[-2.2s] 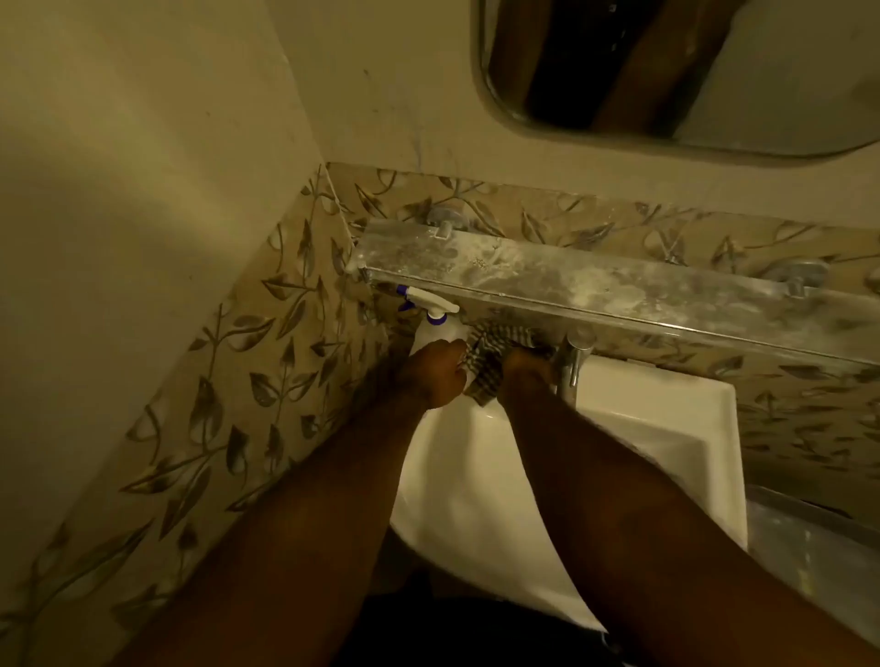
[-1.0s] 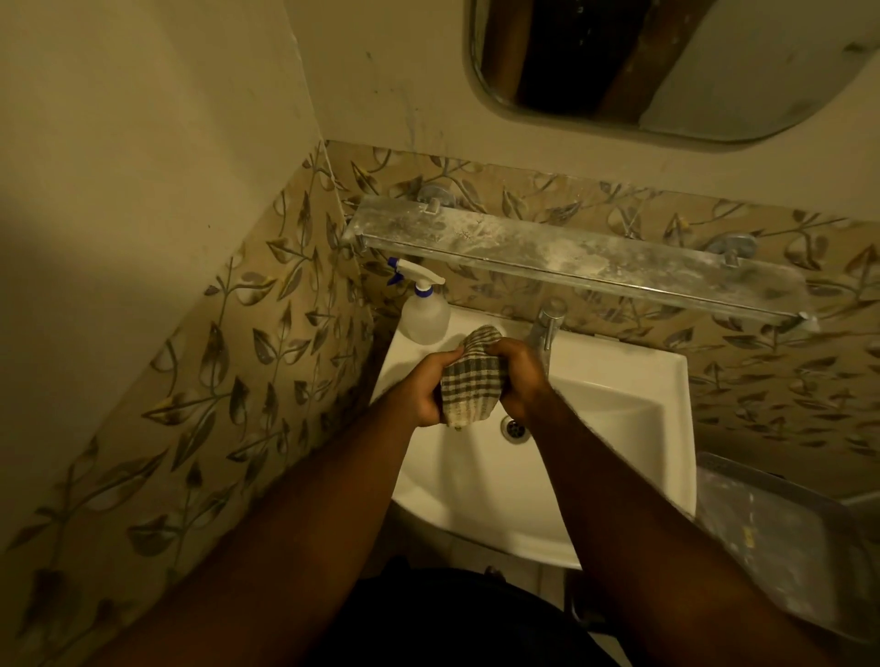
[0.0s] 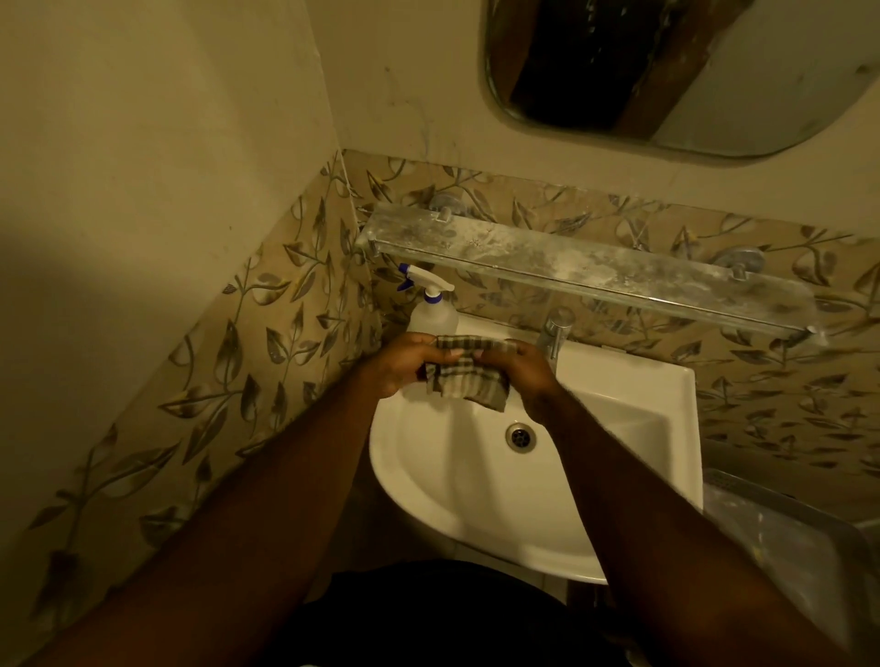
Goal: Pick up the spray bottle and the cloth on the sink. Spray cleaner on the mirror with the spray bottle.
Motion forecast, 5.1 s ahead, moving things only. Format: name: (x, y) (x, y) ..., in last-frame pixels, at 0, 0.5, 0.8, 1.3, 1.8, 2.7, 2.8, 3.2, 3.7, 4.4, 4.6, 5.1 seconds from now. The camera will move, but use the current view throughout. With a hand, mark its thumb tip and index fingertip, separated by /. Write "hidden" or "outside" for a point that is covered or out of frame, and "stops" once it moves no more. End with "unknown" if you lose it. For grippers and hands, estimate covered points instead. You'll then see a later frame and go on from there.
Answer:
white spray bottle with blue nozzle: (433, 312) (433, 312) (433, 312) (433, 312) (431, 302) (423, 375) (420, 378) (400, 325) (436, 165) (591, 7) (634, 89) (676, 213)
checkered cloth: (470, 370) (468, 341) (472, 347) (479, 343) (499, 336) (488, 368) (490, 371) (501, 331) (626, 88) outside outside outside
left hand: (459, 357)/(463, 354) (458, 341)/(462, 333) (465, 349)/(463, 344) (452, 310)/(388, 289) (459, 289)/(406, 276) (438, 342)/(427, 331) (431, 341)/(424, 333) (414, 274)/(419, 290) outside/(457, 28) outside outside outside/(760, 75)
right hand: (472, 355)/(477, 355) (473, 338)/(464, 335) (474, 337)/(461, 337) (482, 337)/(473, 333) (499, 331)/(486, 327) (492, 362)/(475, 355) (493, 364)/(476, 357) (503, 326)/(482, 316) (621, 73)/(600, 72) outside outside outside/(876, 47)

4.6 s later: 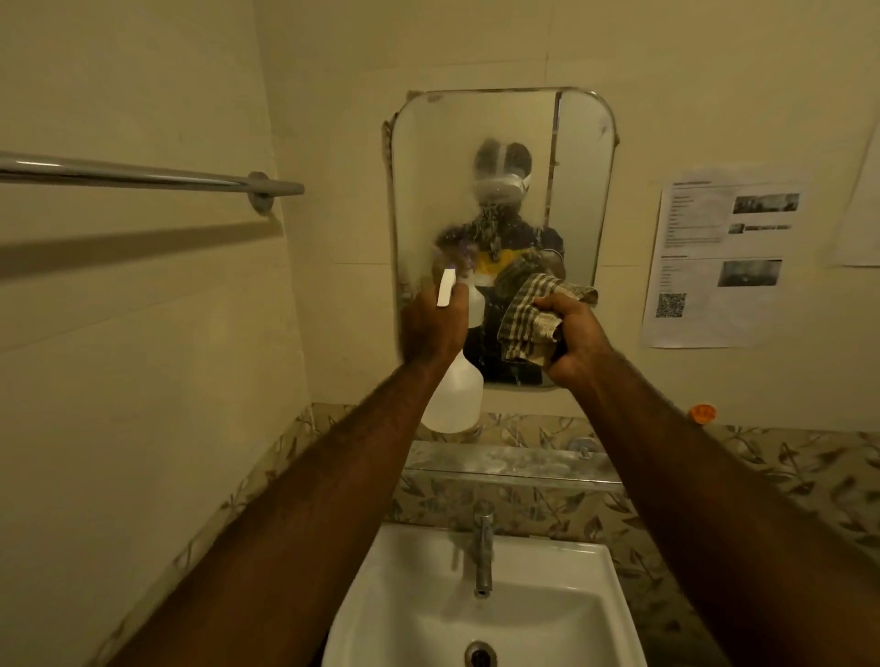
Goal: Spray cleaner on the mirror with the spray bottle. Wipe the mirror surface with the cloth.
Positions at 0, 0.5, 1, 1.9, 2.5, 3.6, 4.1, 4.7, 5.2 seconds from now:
white spray bottle with blue nozzle: (452, 369) (497, 416) (501, 437) (358, 262) (373, 252) (399, 271) (364, 261) (393, 273) (429, 267)
checkered cloth: (535, 319) (559, 354) (567, 376) (442, 95) (462, 110) (473, 150) (448, 91) (483, 96) (583, 100)
left hand: (458, 279)/(461, 297) (505, 334)/(507, 358) (508, 358)/(508, 377) (367, 172)/(372, 187) (380, 169)/(387, 185) (407, 191)/(410, 204) (371, 181)/(378, 200) (401, 186)/(405, 202) (441, 182)/(446, 197)
right hand: (529, 309)/(525, 308) (550, 344)/(547, 345) (558, 363)/(557, 363) (449, 121)/(457, 84) (452, 141)/(466, 94) (458, 185)/(465, 142) (437, 124)/(445, 83) (466, 137)/(475, 89) (559, 118)/(590, 74)

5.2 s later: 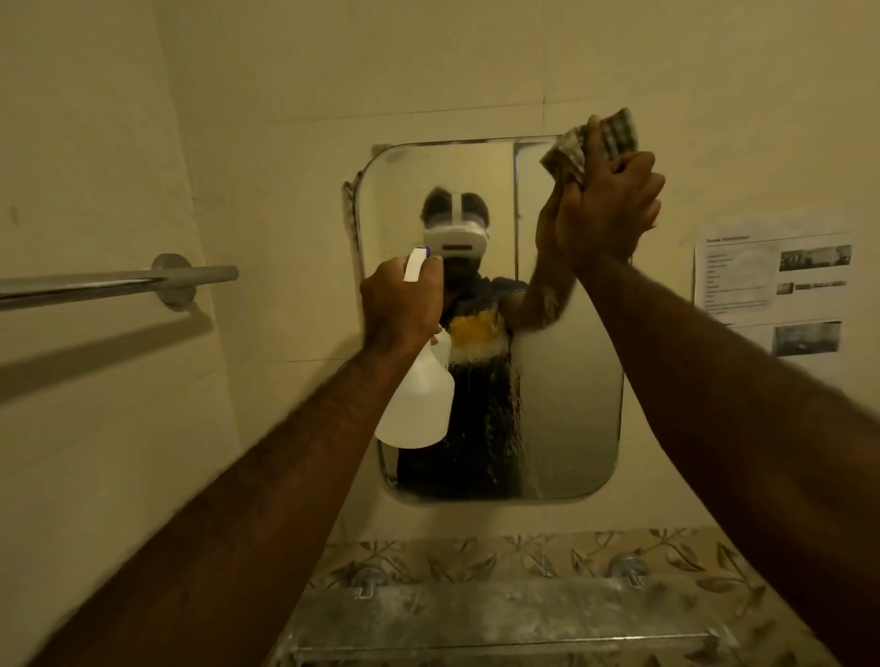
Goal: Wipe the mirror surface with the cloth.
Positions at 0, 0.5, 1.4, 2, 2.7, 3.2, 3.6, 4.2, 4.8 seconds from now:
white spray bottle with blue nozzle: (419, 369) (396, 384) (363, 443) (336, 484) (360, 556) (413, 551) (444, 525) (474, 519) (509, 517)
checkered cloth: (597, 147) (472, 310) (433, 344) (406, 379) (422, 456) (466, 439) (492, 285) (551, 341) (556, 472)
left hand: (429, 255)/(435, 272) (407, 267)/(415, 284) (366, 324)/(374, 344) (341, 365)/(349, 383) (364, 440)/(370, 463) (412, 442)/(420, 458) (445, 417)/(447, 421) (480, 416)/(479, 424) (513, 414)/(515, 424)
right hand: (568, 170)/(602, 117) (449, 358)/(429, 312) (439, 394)/(392, 365) (407, 442)/(371, 413) (433, 516)/(395, 492) (465, 497)/(432, 469) (489, 324)/(465, 282) (541, 362)/(529, 338) (562, 515)/(548, 506)

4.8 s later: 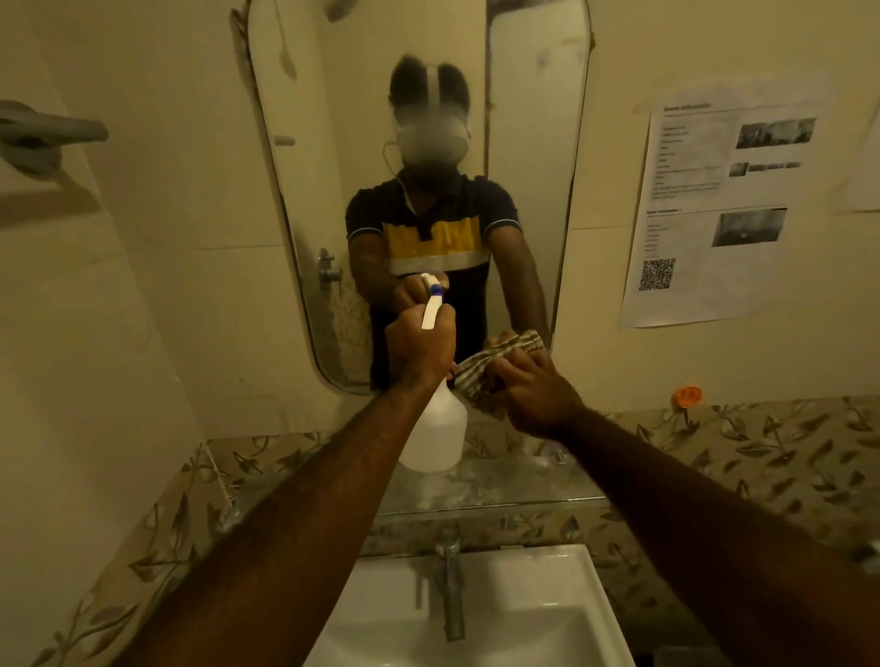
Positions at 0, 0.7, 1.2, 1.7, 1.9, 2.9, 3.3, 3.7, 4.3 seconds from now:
white spray bottle with blue nozzle: (437, 403) (419, 238) (373, 339) (316, 265) (312, 286) (258, 277) (316, 305) (351, 324) (357, 330)
checkered cloth: (492, 364) (513, 46) (474, 296) (377, 138) (422, 131) (416, 26) (391, 213) (459, 153) (492, 7)
left hand: (444, 304)/(448, 315) (433, 105)/(432, 128) (385, 230)/(387, 242) (308, 135)/(320, 156) (310, 164)/(315, 178) (248, 141)/(260, 161) (318, 167)/(331, 195) (356, 191)/(364, 212) (363, 193)/(368, 211)
right hand: (495, 403)/(482, 395) (502, 93)/(491, 35) (469, 330)/(458, 311) (337, 191)/(324, 139) (410, 181)/(401, 118) (395, 81)/(406, 10) (398, 269)/(353, 227) (443, 198)/(430, 146) (476, 66)/outside

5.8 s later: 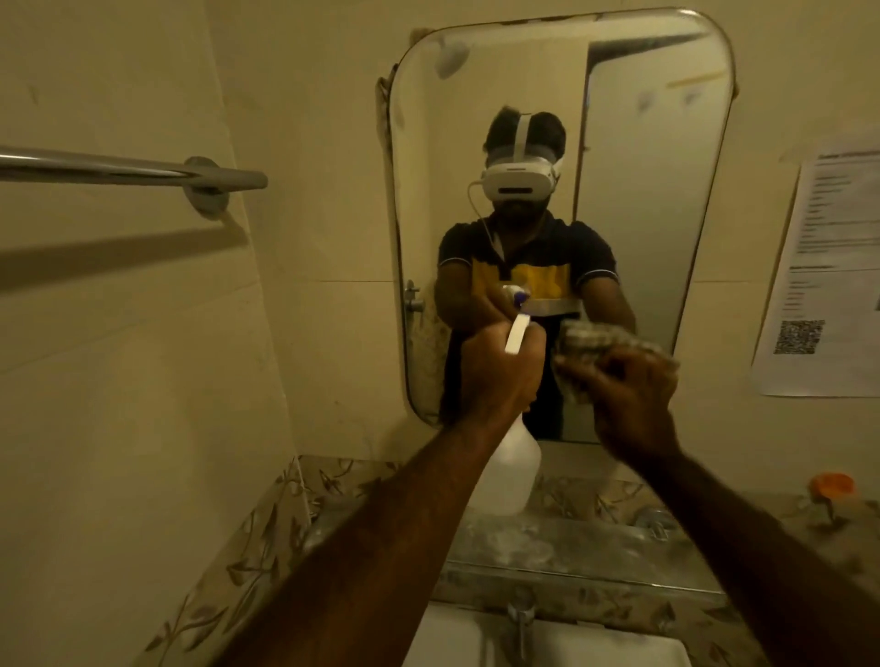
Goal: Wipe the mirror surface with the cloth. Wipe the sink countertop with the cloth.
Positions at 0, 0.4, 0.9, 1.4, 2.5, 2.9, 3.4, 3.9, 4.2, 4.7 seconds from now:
white spray bottle with blue nozzle: (510, 435) (419, 465) (318, 429) (374, 266) (485, 453) (439, 499) (371, 520) (373, 560) (355, 591) outside
checkered cloth: (602, 351) (497, 392) (408, 304) (417, 54) (633, 318) (547, 382) (454, 386) (464, 419) (455, 522) (445, 637)
left hand: (531, 316)/(537, 343) (431, 357)/(439, 374) (328, 330)/(336, 357) (385, 134)/(397, 163) (514, 342)/(518, 360) (462, 387)/(465, 401) (388, 410)/(394, 430) (384, 448)/(392, 469) (377, 500)/(384, 517) (358, 575)/(358, 611)
right hand: (586, 390)/(568, 356) (487, 431)/(461, 411) (395, 343)/(376, 307) (410, 126)/(393, 44) (610, 358)/(618, 306) (518, 423)/(554, 372) (448, 431)/(443, 372) (453, 432)/(503, 405) (450, 533)/(452, 501) (434, 632)/(432, 605)

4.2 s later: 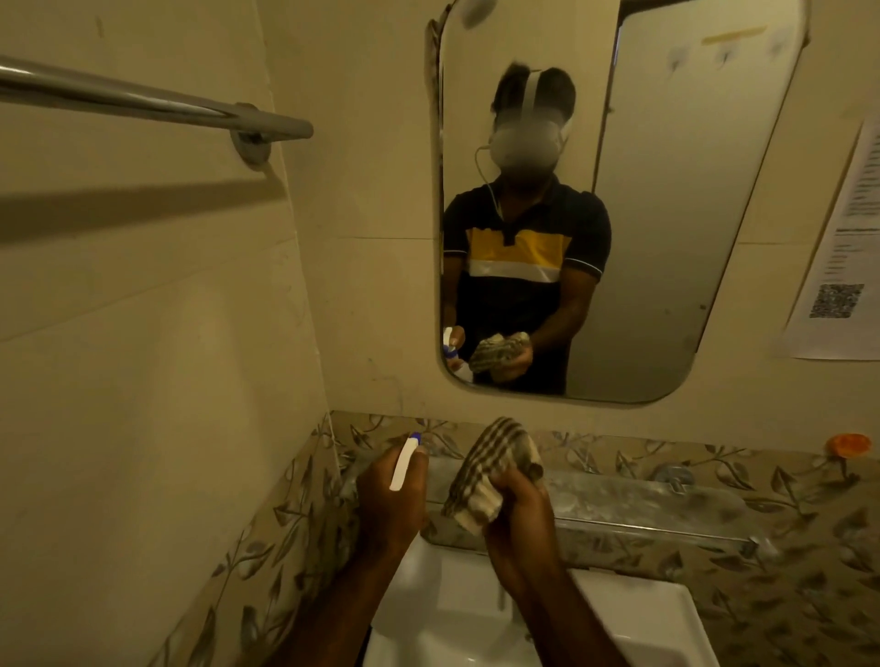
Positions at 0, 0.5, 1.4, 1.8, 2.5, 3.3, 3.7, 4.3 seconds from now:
white spray bottle with blue nozzle: (401, 529) (381, 632) (358, 649) (350, 644) outside outside outside outside
checkered cloth: (492, 470) (483, 572) (489, 559) (480, 559) (393, 558) (473, 560) (395, 562) (378, 608)
left hand: (418, 449)/(427, 464) (400, 517)/(403, 548) (388, 545)/(387, 572) (382, 546)/(383, 566) (372, 562)/(371, 578) (370, 573)/(372, 596) (354, 579)/(355, 603) (340, 630)/(335, 648)
right hand: (488, 480)/(488, 452) (473, 567)/(469, 545) (484, 586)/(493, 569) (480, 559)/(486, 567) (379, 585)/(389, 579) (464, 569)/(484, 562) (392, 583)/(402, 570) (372, 628)/(386, 604)

